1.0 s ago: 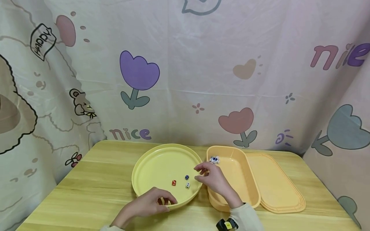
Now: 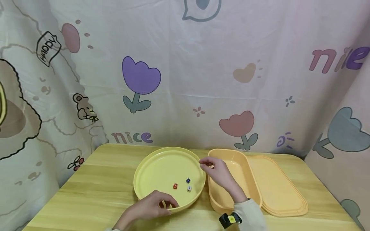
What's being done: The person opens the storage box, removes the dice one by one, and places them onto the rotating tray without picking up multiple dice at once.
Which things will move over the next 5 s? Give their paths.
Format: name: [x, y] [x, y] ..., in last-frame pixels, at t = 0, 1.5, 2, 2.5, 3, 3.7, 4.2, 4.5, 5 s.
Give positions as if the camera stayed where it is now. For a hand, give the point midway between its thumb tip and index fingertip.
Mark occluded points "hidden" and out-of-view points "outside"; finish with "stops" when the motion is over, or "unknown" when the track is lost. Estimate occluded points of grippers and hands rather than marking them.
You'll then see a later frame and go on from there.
white die: hidden hidden hidden [219, 162] [219, 162] [219, 157] [220, 151] [217, 153] [210, 163]
right hand: [197, 165] [215, 161] [217, 165] [217, 167] [217, 167] [216, 160] [216, 153] [212, 155] [205, 165]

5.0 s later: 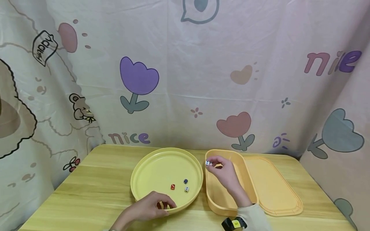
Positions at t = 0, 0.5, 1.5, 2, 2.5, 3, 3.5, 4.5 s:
white die: [208, 163] [196, 171] [185, 182] [184, 183] [182, 193] stops
right hand: [203, 166] [192, 174] [181, 186] [180, 186] [181, 183] [180, 183] [181, 180] [208, 152]

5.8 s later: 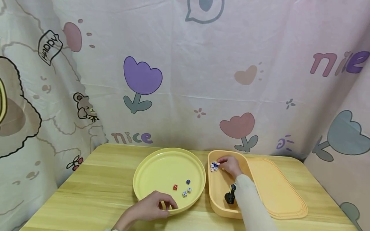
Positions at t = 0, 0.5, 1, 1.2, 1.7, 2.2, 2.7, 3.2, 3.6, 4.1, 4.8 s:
white die: [218, 164] [219, 165] [220, 157] [221, 153] [215, 154] [210, 163] [204, 173] [196, 182] [195, 184] [194, 184] [193, 190]
right hand: [215, 167] [216, 167] [217, 159] [218, 156] [212, 157] [206, 166] [200, 176] [192, 186] stops

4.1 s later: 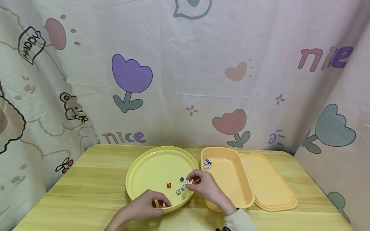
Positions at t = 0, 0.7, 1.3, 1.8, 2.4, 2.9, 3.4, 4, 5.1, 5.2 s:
right hand: [182, 186] [182, 183] [183, 178] [195, 157] [203, 156] [206, 161] [207, 166] stops

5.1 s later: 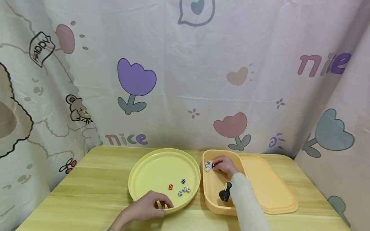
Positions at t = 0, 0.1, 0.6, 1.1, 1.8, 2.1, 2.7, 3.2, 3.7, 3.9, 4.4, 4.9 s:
blue die: [213, 165] [214, 164] [212, 156] [213, 148] [208, 156] [203, 163] [198, 175] [193, 181] stops
right hand: [210, 168] [210, 167] [208, 159] [209, 150] [203, 158] [198, 165] [193, 178] [187, 184] [185, 186] [185, 186] [186, 184] [188, 180]

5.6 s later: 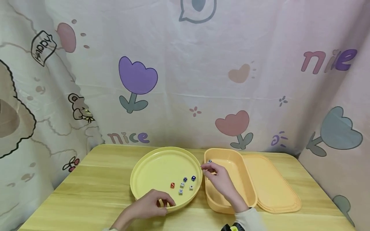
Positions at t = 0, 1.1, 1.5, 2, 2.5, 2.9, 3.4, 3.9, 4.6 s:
white die: [209, 169] [209, 169] [209, 169] [209, 169] [209, 169] [208, 170] [209, 170] [208, 163] [211, 154]
right hand: [198, 171] [210, 149] [208, 160] [208, 171] [207, 171] [206, 173] [206, 173] [207, 166] [207, 157]

